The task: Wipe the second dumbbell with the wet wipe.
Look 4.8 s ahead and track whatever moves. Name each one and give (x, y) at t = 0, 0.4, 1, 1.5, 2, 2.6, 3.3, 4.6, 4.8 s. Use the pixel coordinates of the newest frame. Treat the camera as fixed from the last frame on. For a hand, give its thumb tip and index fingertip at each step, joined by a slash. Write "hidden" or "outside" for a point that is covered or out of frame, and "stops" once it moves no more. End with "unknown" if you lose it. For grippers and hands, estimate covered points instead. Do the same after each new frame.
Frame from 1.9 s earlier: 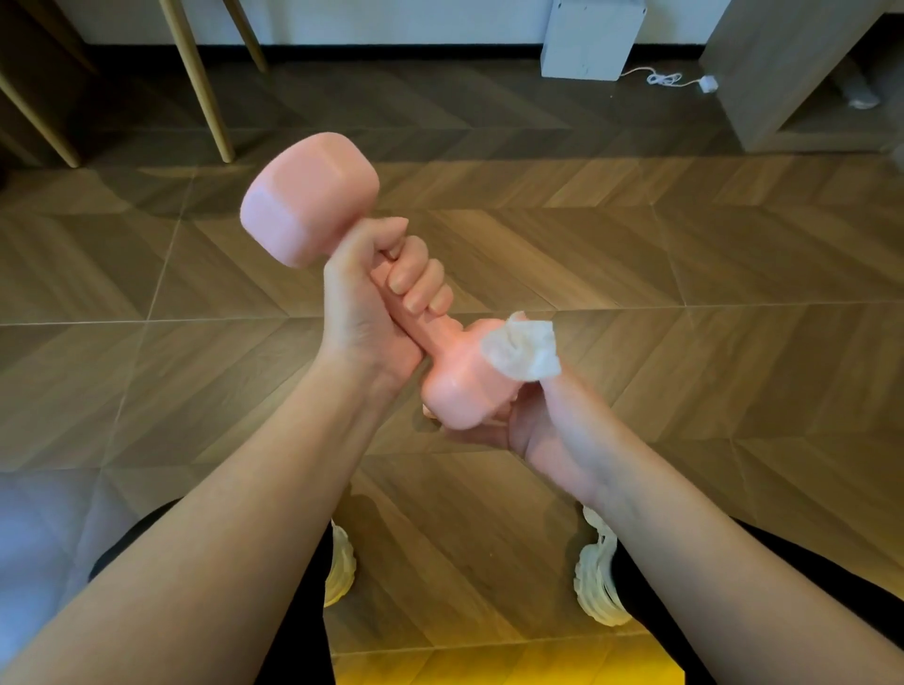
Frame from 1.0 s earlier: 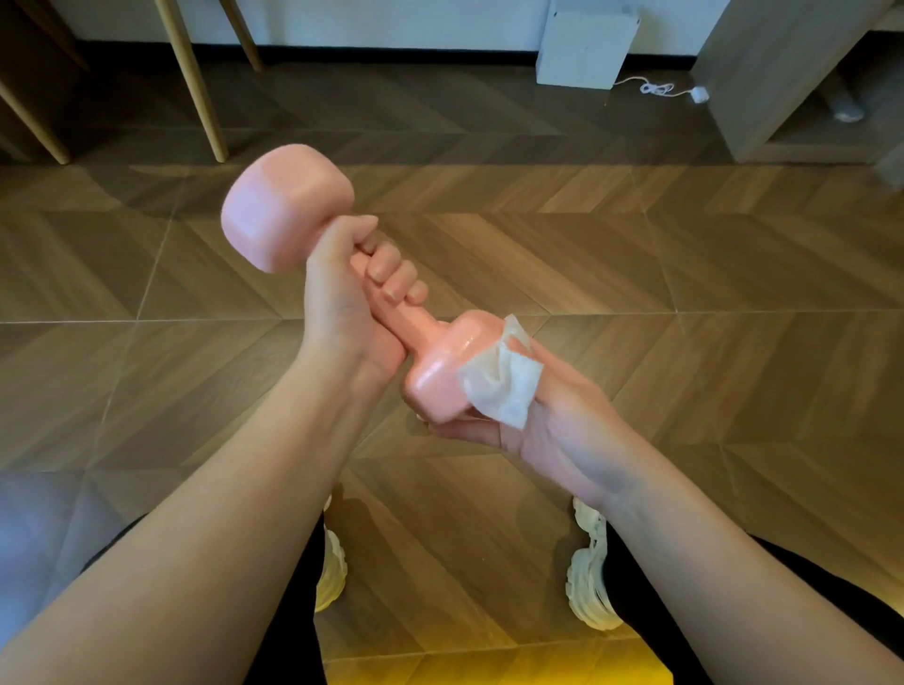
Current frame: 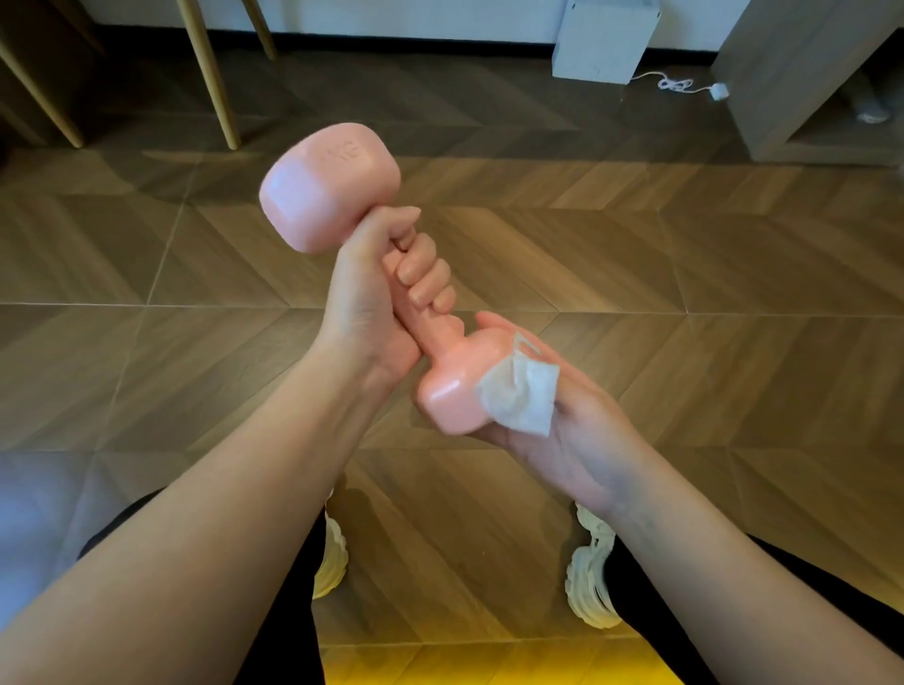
pink dumbbell: (405, 291) (408, 293) (410, 304) (426, 309) (438, 331) (450, 320) (445, 335) (455, 330) (449, 335)
white wet wipe: (518, 390) (520, 412) (503, 388) (509, 397) (483, 389) (491, 386) (489, 389) stops
left hand: (423, 218)/(398, 251) (434, 218)/(420, 255) (446, 244)/(413, 271) (468, 257)/(437, 280) (488, 284)/(447, 300) (499, 258)/(475, 295) (489, 273)/(468, 294) (509, 280)/(482, 302) (504, 290)/(472, 304)
right hand: (502, 351)/(472, 325) (504, 371)/(469, 336) (511, 371)/(490, 358) (469, 449)/(486, 371) (451, 472)/(466, 401) (462, 447)/(486, 389) (479, 454)/(490, 392) (471, 451)/(484, 395) (472, 451)/(485, 392)

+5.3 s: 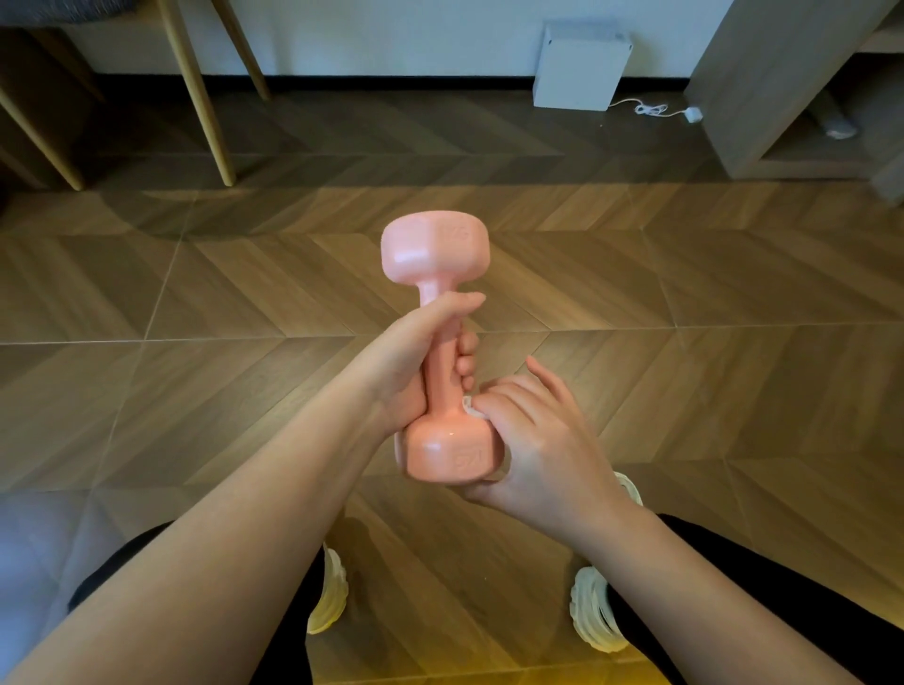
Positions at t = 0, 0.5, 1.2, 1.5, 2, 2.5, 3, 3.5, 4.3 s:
pink dumbbell: (442, 353) (442, 348) (443, 354) (444, 351) (438, 361) (445, 362) (470, 395) (541, 320) (545, 314)
white wet wipe: (472, 407) (476, 397) (478, 399) (480, 402) (472, 406) (485, 407) (464, 448) (513, 364) (510, 342)
left hand: (488, 305)/(466, 325) (482, 306)/(454, 320) (483, 313)/(462, 323) (495, 311)/(468, 326) (478, 296)/(458, 327) (484, 297)/(469, 337) (508, 332)/(493, 354) (508, 355)/(525, 380) (514, 360)/(511, 367)
right hand: (454, 467)/(475, 408) (473, 464)/(482, 402) (477, 467)/(483, 404) (471, 464)/(483, 409) (460, 483)/(450, 421) (494, 391)/(475, 412) (436, 441)/(452, 422) (501, 359)/(506, 351) (510, 340)/(474, 343)

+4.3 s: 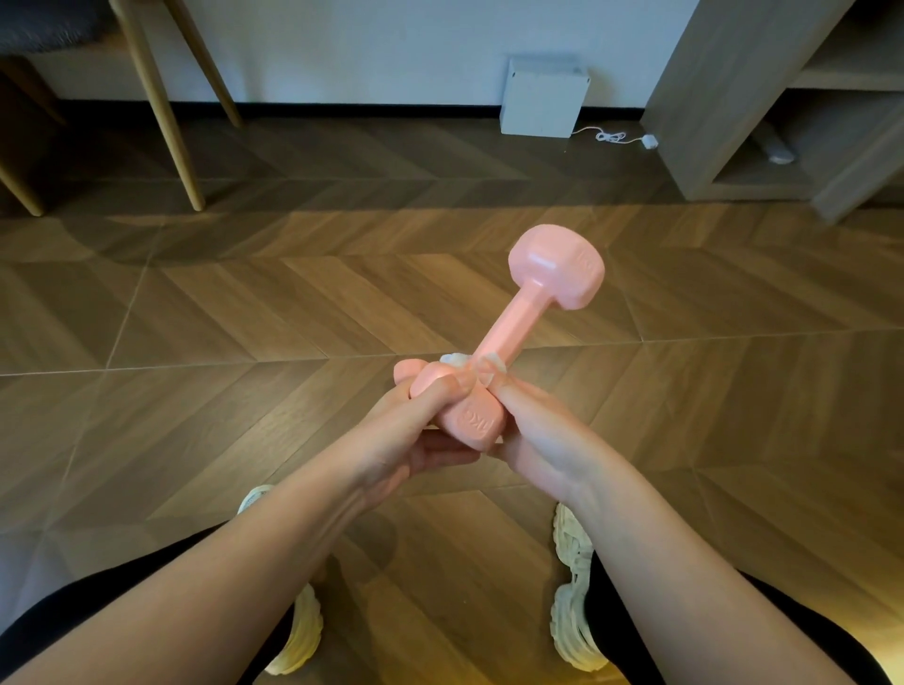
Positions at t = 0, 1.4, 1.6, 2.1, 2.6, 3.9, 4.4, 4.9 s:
pink dumbbell: (506, 336) (527, 353) (530, 363) (548, 380) (559, 384) (575, 366) (565, 359) (545, 330)
white wet wipe: (473, 364) (503, 363) (507, 370) (577, 350) (581, 360) (572, 352) (557, 343) (535, 335)
left hand: (476, 382)/(477, 388) (484, 403)/(479, 385) (488, 411)/(484, 393) (499, 420)/(493, 410) (513, 456)/(489, 355) (524, 462)/(515, 352) (521, 432)/(489, 363) (487, 392)/(485, 374)
right hand: (472, 362)/(440, 365) (495, 361)/(460, 371) (484, 369)/(456, 377) (569, 324)/(561, 312) (565, 345)/(563, 341) (526, 339)/(506, 328) (508, 346)/(526, 348) (541, 330)/(486, 326)

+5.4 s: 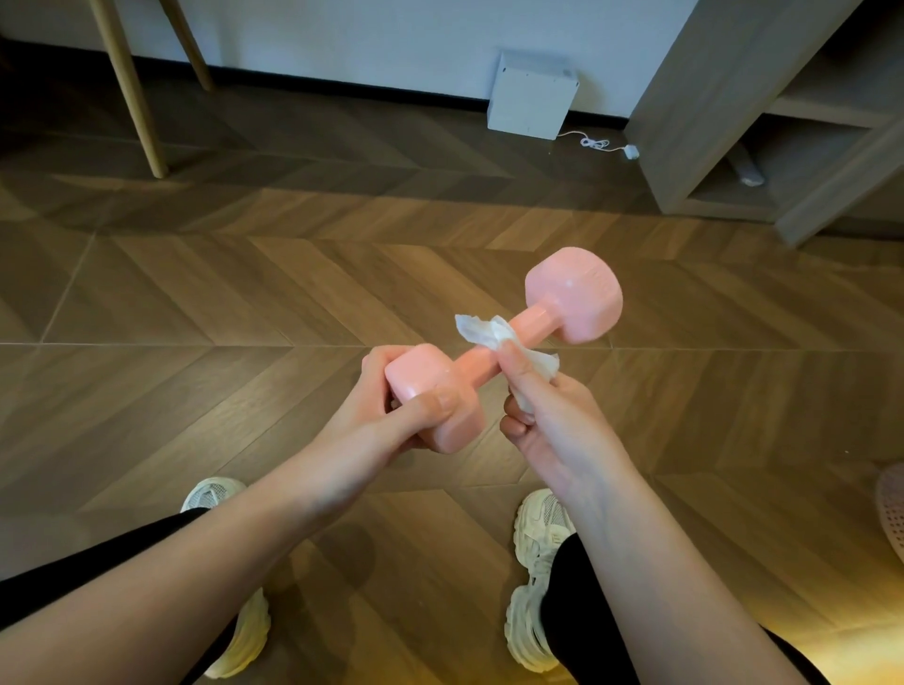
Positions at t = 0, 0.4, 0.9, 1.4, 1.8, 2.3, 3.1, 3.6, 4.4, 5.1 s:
pink dumbbell: (504, 345) (503, 351) (514, 364) (510, 363) (509, 355) (510, 361) (504, 358) (516, 357) (521, 353) (504, 329)
white wet wipe: (504, 343) (505, 342) (512, 344) (529, 344) (514, 338) (539, 326) (507, 343) (531, 334) (547, 329) (533, 304)
left hand: (450, 406)/(435, 359) (450, 404)/(435, 361) (466, 425)/(442, 365) (456, 421)/(442, 377) (453, 412)/(441, 374) (457, 423)/(446, 379) (445, 408)/(443, 380) (446, 398)/(457, 377) (454, 394)/(457, 375) (460, 437)/(433, 320)
right hand: (496, 345)/(485, 364) (510, 345)/(548, 393) (518, 344)/(504, 345) (513, 357)/(488, 346) (516, 341)/(474, 343) (529, 336)/(497, 327) (499, 348)/(480, 340) (529, 341)/(503, 332) (570, 312)/(542, 309) (534, 311)/(527, 295)

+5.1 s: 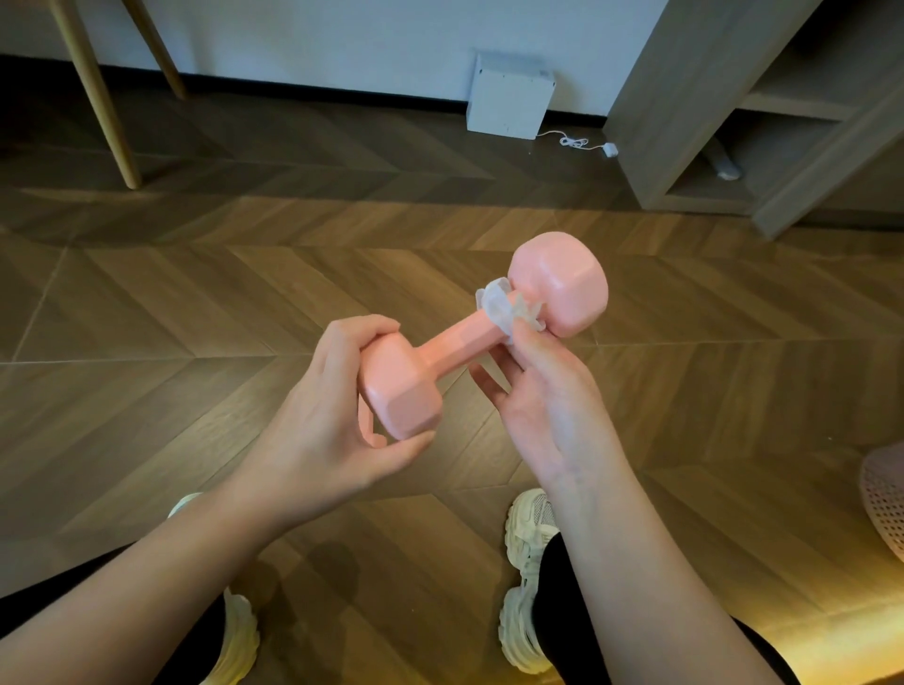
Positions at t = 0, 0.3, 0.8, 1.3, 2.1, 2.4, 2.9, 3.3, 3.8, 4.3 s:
pink dumbbell: (476, 333) (500, 344) (497, 344) (490, 355) (492, 347) (504, 353) (501, 351) (474, 346) (480, 357) (482, 339)
white wet wipe: (506, 306) (530, 301) (530, 303) (519, 320) (513, 314) (462, 350) (535, 316) (432, 350) (516, 319) (515, 294)
left hand: (434, 444)/(402, 327) (444, 457)/(424, 331) (445, 391)/(426, 369) (448, 428)/(406, 342) (455, 435)/(405, 336) (462, 454)/(416, 336) (459, 452)/(412, 349) unknown
right hand: (505, 314)/(501, 298) (540, 312)/(524, 302) (532, 311)/(518, 301) (539, 319)/(526, 314) (514, 319)/(508, 316) (461, 361)/(441, 349) (551, 311)/(531, 306) (426, 366)/(399, 366) (524, 318)/(501, 317) (526, 300)/(491, 281)

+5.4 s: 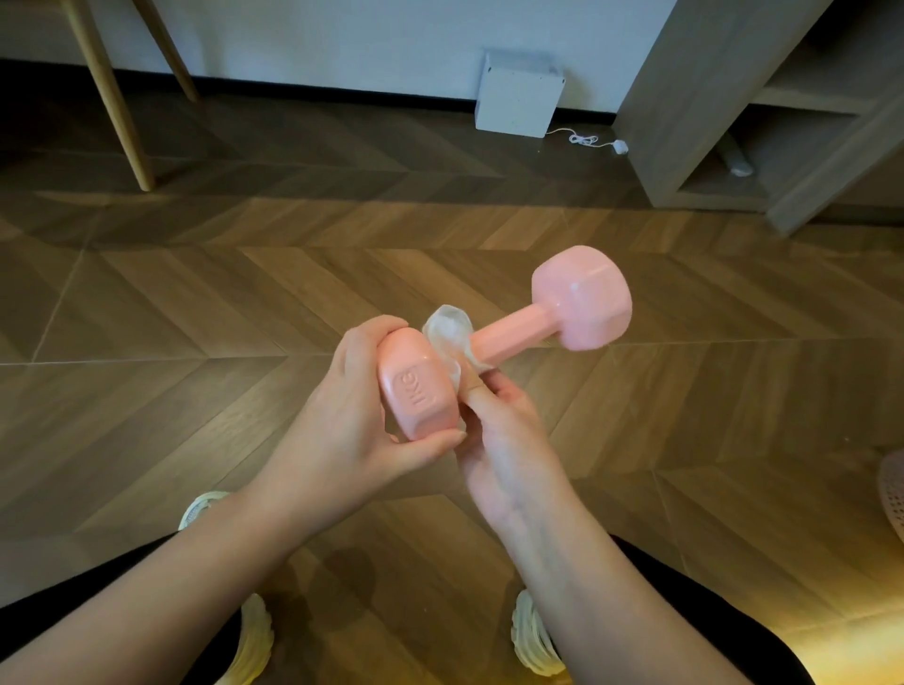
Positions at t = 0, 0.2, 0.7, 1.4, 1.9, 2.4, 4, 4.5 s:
white wet wipe: (452, 339) (450, 337) (473, 330) (540, 297) (553, 293) (545, 288) (535, 287) (485, 315)
left hand: (471, 447)/(418, 330) (438, 383)/(443, 368) (465, 415)/(430, 355) (404, 327)/(474, 418) (465, 457)/(416, 336) (395, 331)/(481, 384) (390, 334)/(483, 400) unknown
right hand: (454, 363)/(436, 352) (444, 360)/(431, 349) (470, 340)/(450, 325) (549, 297)/(518, 290) (571, 293)/(538, 285) (565, 297)/(539, 273) (558, 288)/(543, 264) (491, 340)/(471, 325)

